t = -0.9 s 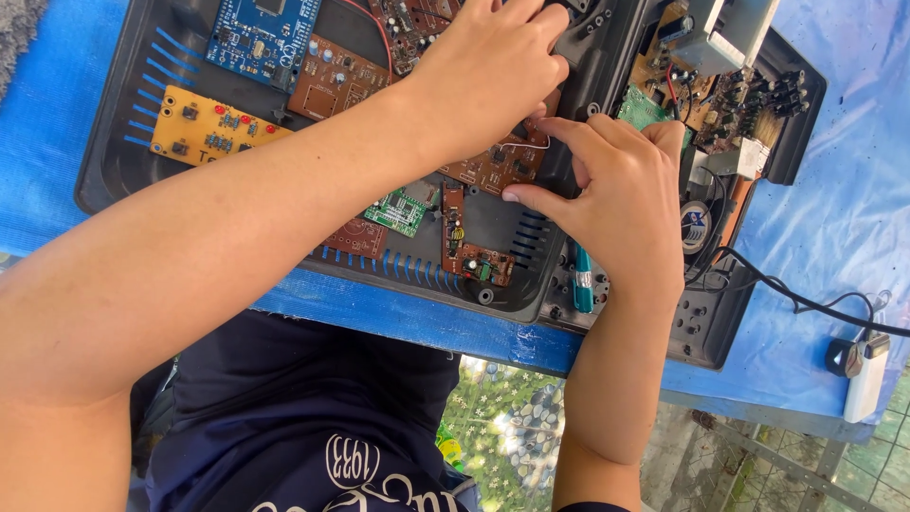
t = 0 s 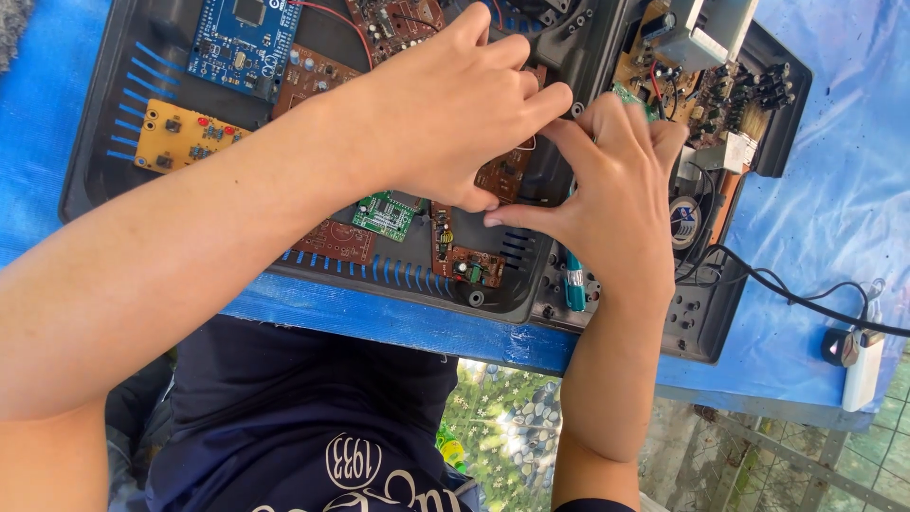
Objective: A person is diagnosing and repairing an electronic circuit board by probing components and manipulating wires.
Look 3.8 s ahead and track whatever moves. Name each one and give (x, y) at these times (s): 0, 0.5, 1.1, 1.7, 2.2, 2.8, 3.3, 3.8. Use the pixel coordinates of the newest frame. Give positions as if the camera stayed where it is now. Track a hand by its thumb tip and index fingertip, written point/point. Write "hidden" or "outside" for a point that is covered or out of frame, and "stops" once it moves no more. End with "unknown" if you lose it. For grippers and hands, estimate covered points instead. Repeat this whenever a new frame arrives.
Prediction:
left hand: (494, 205)/(526, 97) (492, 210)/(614, 52) (499, 213)/(604, 46) (501, 206)/(606, 51) (513, 184)/(611, 28) (515, 197)/(611, 24) stops
right hand: (483, 214)/(540, 135) (474, 229)/(574, 58) (473, 222)/(558, 61) (476, 216)/(556, 78) (479, 219)/(547, 73) (488, 220)/(576, 59) (486, 220)/(558, 66) (490, 223)/(564, 67)

